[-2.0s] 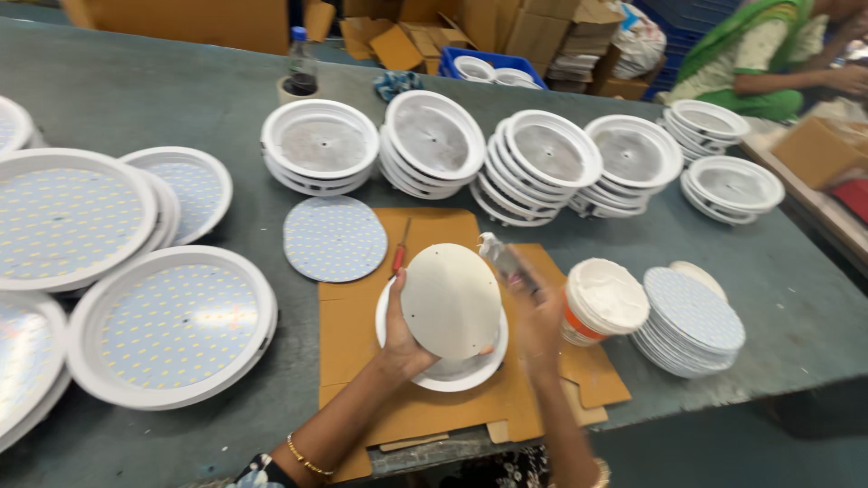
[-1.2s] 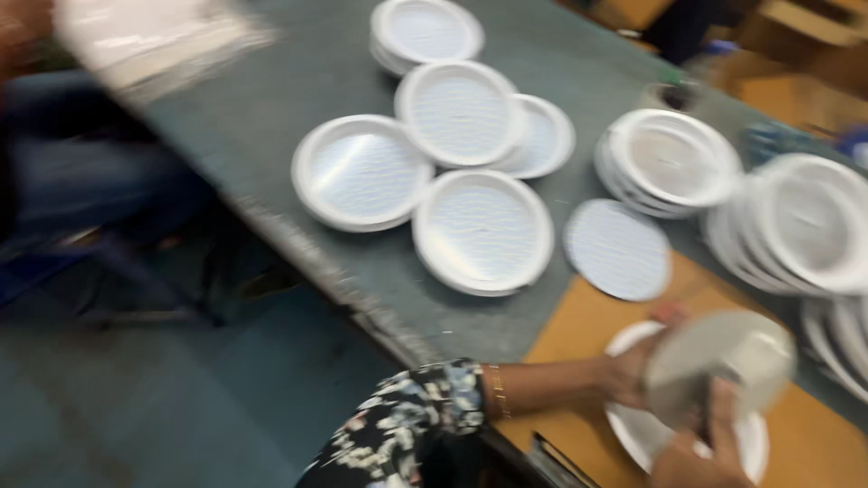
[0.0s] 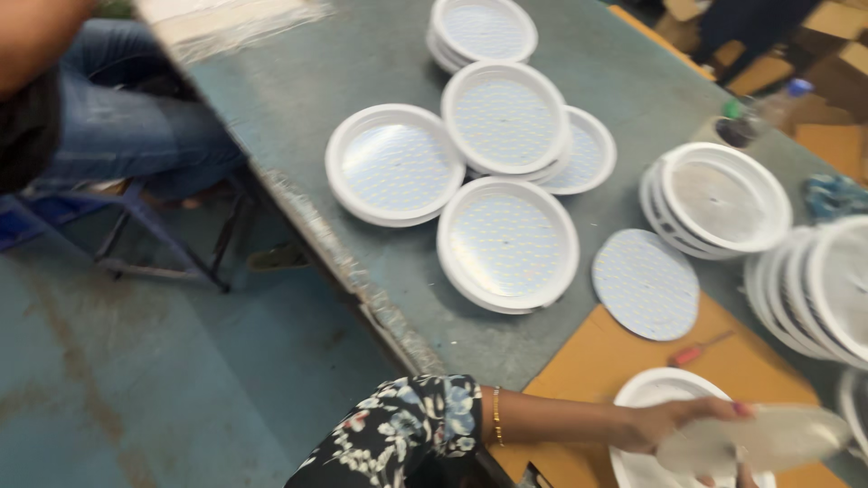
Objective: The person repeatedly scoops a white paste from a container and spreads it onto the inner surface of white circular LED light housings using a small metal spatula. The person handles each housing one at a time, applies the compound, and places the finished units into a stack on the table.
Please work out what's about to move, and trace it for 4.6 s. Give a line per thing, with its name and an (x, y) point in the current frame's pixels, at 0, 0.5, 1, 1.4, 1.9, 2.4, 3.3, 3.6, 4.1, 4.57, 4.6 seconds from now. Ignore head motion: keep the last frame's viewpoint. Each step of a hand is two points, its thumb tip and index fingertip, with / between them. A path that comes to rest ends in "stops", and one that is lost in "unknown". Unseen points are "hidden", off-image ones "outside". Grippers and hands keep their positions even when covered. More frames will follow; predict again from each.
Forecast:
small metal spatula: (739, 465) (831, 442) (800, 428) (712, 405) (759, 422) (723, 436) (716, 455) (708, 442) (691, 443) (725, 438) (720, 439)
round LED board: (753, 439) (703, 394) (702, 402) (708, 395) (712, 419) (698, 380) (700, 387) (689, 381) (715, 388) (700, 381) (700, 382)
left hand: (721, 405)/(748, 424) (672, 363)/(705, 375) (687, 370)/(708, 397) (688, 344)/(720, 374) (711, 344)/(752, 381) (687, 318)/(730, 363) (687, 327)/(727, 363) (676, 346)/(699, 362) (711, 395)/(727, 352) (681, 364)/(709, 363) (680, 365)/(707, 361)
right hand: (736, 417)/(748, 400) (824, 437)/(829, 434) (785, 420)/(803, 397) (709, 435)/(716, 399) (773, 455)/(773, 420) (726, 470)/(730, 434) (719, 480)/(720, 442) (702, 440)/(708, 423) (686, 437)/(677, 439) (718, 426)/(721, 418) (714, 426)/(718, 417)

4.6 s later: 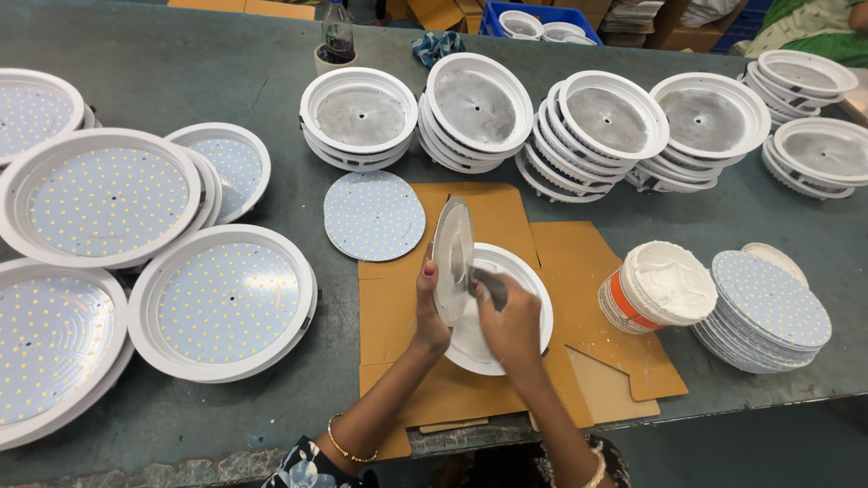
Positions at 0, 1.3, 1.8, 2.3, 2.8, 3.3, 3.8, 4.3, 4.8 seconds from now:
small metal spatula: (488, 286) (468, 322) (451, 325) (552, 302) (551, 306) (553, 310) (552, 310) (568, 309) (588, 341)
round LED board: (452, 262) (458, 270) (457, 269) (471, 267) (469, 267) (473, 268) (476, 270) (470, 266) (493, 308)
left hand: (426, 268)/(449, 241) (413, 260)/(457, 245) (403, 252)/(462, 239) (406, 246)/(467, 231) (401, 247)/(460, 233) (412, 254)/(459, 235) (413, 254)/(456, 234) (407, 253)/(469, 234) (523, 371)/(528, 315)
right hand: (477, 283)/(478, 273) (478, 331)/(464, 310) (474, 350)/(455, 321) (555, 299)/(546, 290) (553, 303)/(545, 291) (554, 310)/(549, 295) (554, 310)/(546, 295) (576, 312)/(573, 297) (598, 344)/(602, 330)

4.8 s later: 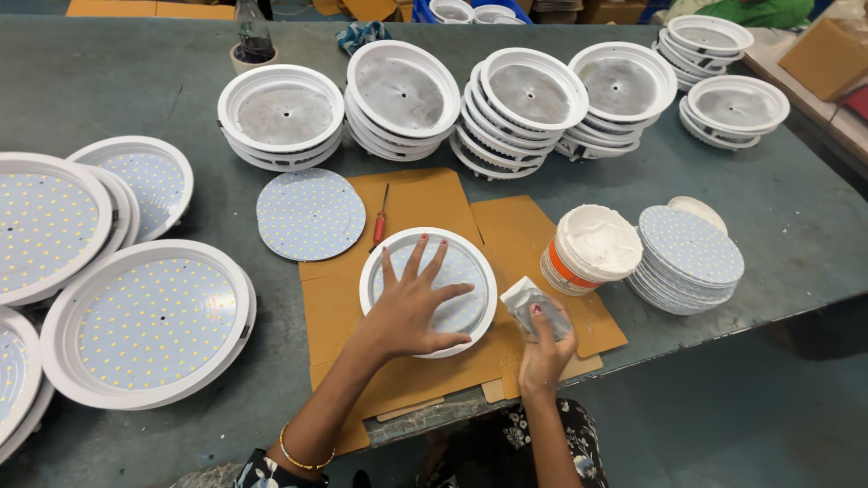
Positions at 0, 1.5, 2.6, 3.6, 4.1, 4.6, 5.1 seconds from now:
round LED board: (437, 289) (445, 296) (445, 296) (445, 296) (403, 308) outside outside
white round light housing: (429, 291) (429, 291) (429, 291) (429, 291) (402, 297) outside outside
stack of assembled LED lights: (16, 386) (16, 386) (16, 386) (16, 386) (16, 386) (16, 386) outside
left hand: (469, 346)/(471, 291) (359, 338)/(390, 306) (344, 330)/(346, 338) (371, 316)/(341, 310) (347, 327)/(330, 300) outside outside
right hand: (541, 311)/(545, 297) (545, 309)/(543, 297) (550, 306)/(547, 295) (548, 308)/(545, 296) (549, 305)/(546, 295) (547, 308)/(541, 298) (552, 298)/(546, 278)

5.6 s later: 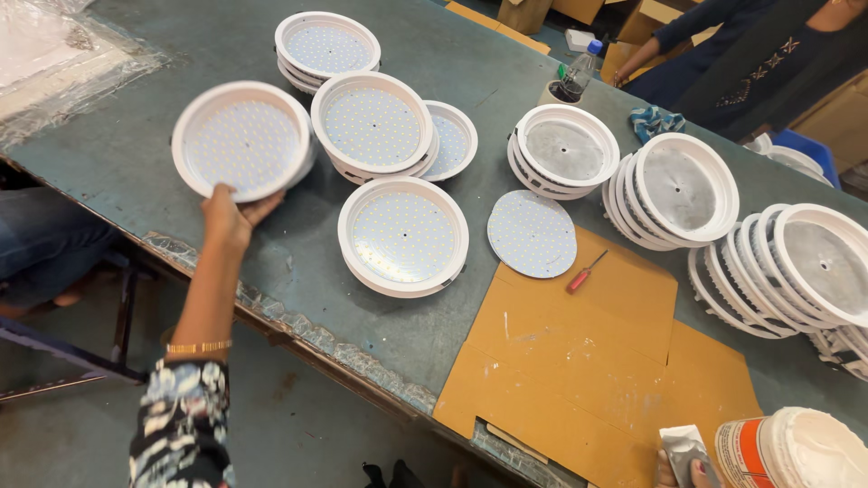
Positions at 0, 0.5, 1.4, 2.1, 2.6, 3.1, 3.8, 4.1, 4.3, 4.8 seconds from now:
small metal spatula: (688, 457) (691, 456) (691, 460) (677, 458) (685, 472) (689, 471) (711, 478) outside (715, 477) (762, 346)
round LED board: (244, 144) (206, 66) (206, 66) (206, 66) hidden hidden hidden hidden hidden hidden
white round light housing: (241, 141) (205, 64) (205, 64) (205, 64) hidden hidden hidden hidden hidden hidden
white round light housing: (686, 187) (686, 187) (686, 187) (686, 187) (686, 187) (696, 193) (692, 283) (593, 399) (598, 412) (591, 415)
stack of assembled LED lights: (247, 160) (213, 91) (213, 91) (213, 91) hidden hidden hidden hidden hidden hidden
stack of assembled LED lights: (403, 236) (403, 236) (376, 246) (239, 159) (330, 182) hidden hidden hidden hidden hidden
left hand: (232, 184)/(244, 177) (234, 95)/(235, 105) (326, 263)/(315, 258) (250, 192)/(169, 177) (645, 217)/(603, 175) (666, 191)/(649, 178) (712, 231)/(698, 211) (617, 345)/(604, 341) (615, 356)/(600, 353) (601, 355)/(576, 354)
right hand: (698, 451)/(689, 431) (703, 452)/(690, 433) (703, 460)/(697, 442) (685, 465)/(691, 453) (694, 474)/(698, 463) (701, 475)/(700, 459) outside/(717, 467) outside/(754, 486) outside/(720, 461) (755, 366)/(768, 339)

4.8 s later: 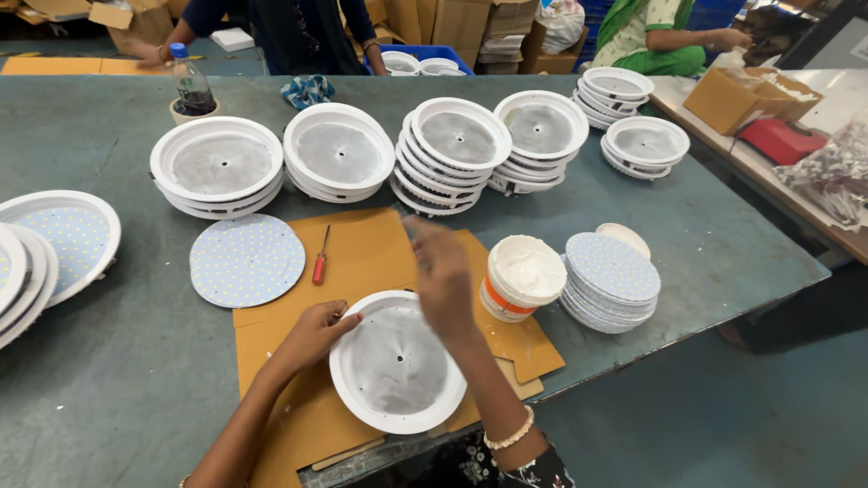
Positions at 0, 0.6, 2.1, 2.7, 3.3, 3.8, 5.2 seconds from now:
small metal spatula: (415, 233) (448, 332) (528, 273) (542, 240) (534, 256) (537, 249) (405, 363)
white round light housing: (399, 361) (398, 362) (387, 350) stops
left hand: (360, 316)/(346, 331) (356, 319)/(344, 332) (348, 313)/(362, 295) (347, 312)/(361, 296) (345, 312)/(357, 298) stops
right hand: (422, 250)/(414, 226) (457, 336)/(451, 321) (529, 276)/(520, 271) (539, 246)/(527, 236) (526, 261)/(523, 240) (532, 248)/(542, 234) (415, 388)/(399, 360)

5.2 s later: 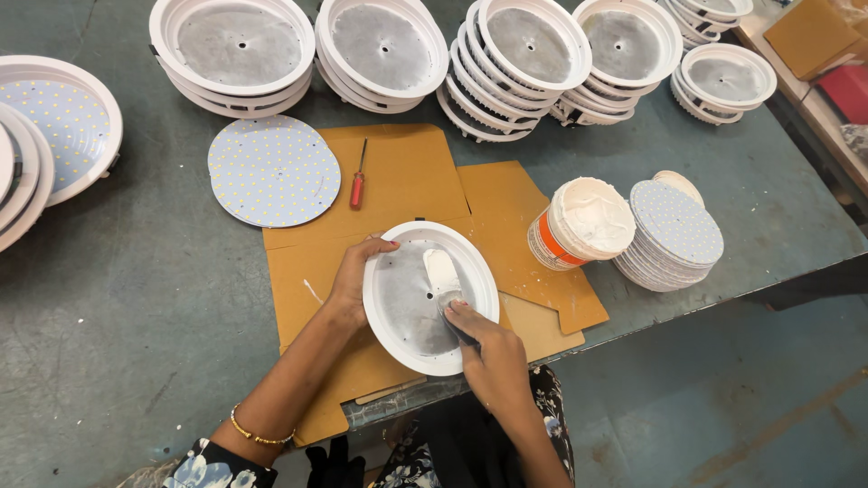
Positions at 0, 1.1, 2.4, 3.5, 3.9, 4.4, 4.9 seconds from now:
small metal spatula: (456, 312) (474, 250) (436, 316) (462, 272) (478, 273) (471, 277) (420, 240)
white round light housing: (430, 297) (426, 287) (421, 282) stops
left hand: (395, 244)/(403, 240) (394, 252)/(410, 216) (385, 243)/(402, 207) (388, 259)/(400, 213) (387, 259)/(397, 212) (386, 259)/(394, 213) (381, 248)/(395, 214)
right hand: (465, 339)/(449, 308) (471, 246)/(473, 260) (474, 323)/(440, 309) (464, 278)/(450, 256) (475, 277)/(465, 256) (465, 281)/(465, 263) (418, 252)/(413, 229)

